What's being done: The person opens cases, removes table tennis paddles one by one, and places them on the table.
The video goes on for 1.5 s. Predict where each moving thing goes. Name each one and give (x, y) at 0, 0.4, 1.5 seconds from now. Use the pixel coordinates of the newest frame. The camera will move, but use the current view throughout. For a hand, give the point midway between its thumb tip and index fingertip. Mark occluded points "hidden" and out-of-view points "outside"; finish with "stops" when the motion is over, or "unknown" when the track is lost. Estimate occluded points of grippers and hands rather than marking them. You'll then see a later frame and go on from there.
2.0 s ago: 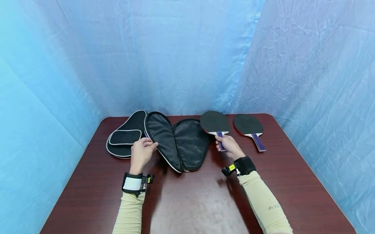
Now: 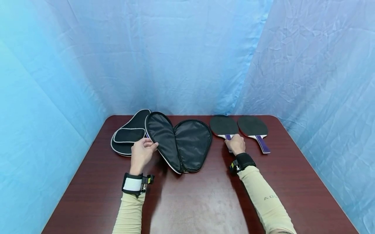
right hand: (228, 142) (228, 143) (175, 147)

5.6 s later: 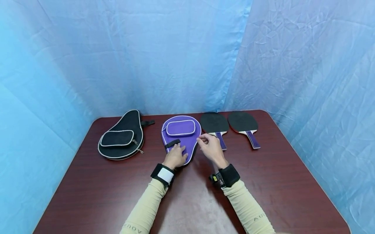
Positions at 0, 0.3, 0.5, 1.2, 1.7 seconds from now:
left hand: (188, 150) (186, 147) (186, 145) (185, 143) (183, 143)
right hand: (198, 139) (198, 139) (198, 140) (196, 143) (190, 146)

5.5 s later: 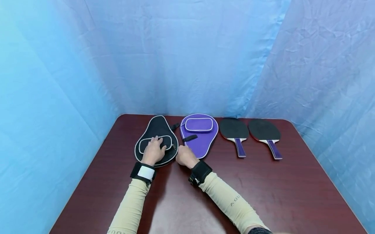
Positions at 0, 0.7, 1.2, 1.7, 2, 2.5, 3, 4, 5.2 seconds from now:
left hand: (165, 142) (165, 141) (164, 142) (157, 141) (154, 142) (154, 148) (154, 149) (153, 149) (150, 147)
right hand: (180, 156) (162, 171) (161, 171) (169, 168) (178, 154) (180, 149) (177, 155) (162, 163) (182, 160)

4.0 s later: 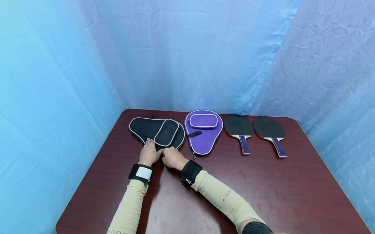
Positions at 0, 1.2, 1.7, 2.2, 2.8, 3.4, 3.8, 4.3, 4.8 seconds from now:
right hand: (166, 159) (186, 156) (187, 153) (178, 160) (162, 162) (164, 162) (172, 158) (180, 145) (179, 148)

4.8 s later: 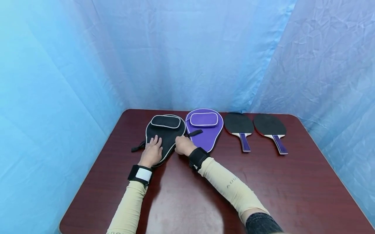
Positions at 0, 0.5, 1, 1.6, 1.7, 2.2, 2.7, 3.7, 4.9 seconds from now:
right hand: (179, 147) (170, 159) (165, 168) (165, 168) (166, 168) (177, 165) (190, 155) (180, 165) (186, 150)

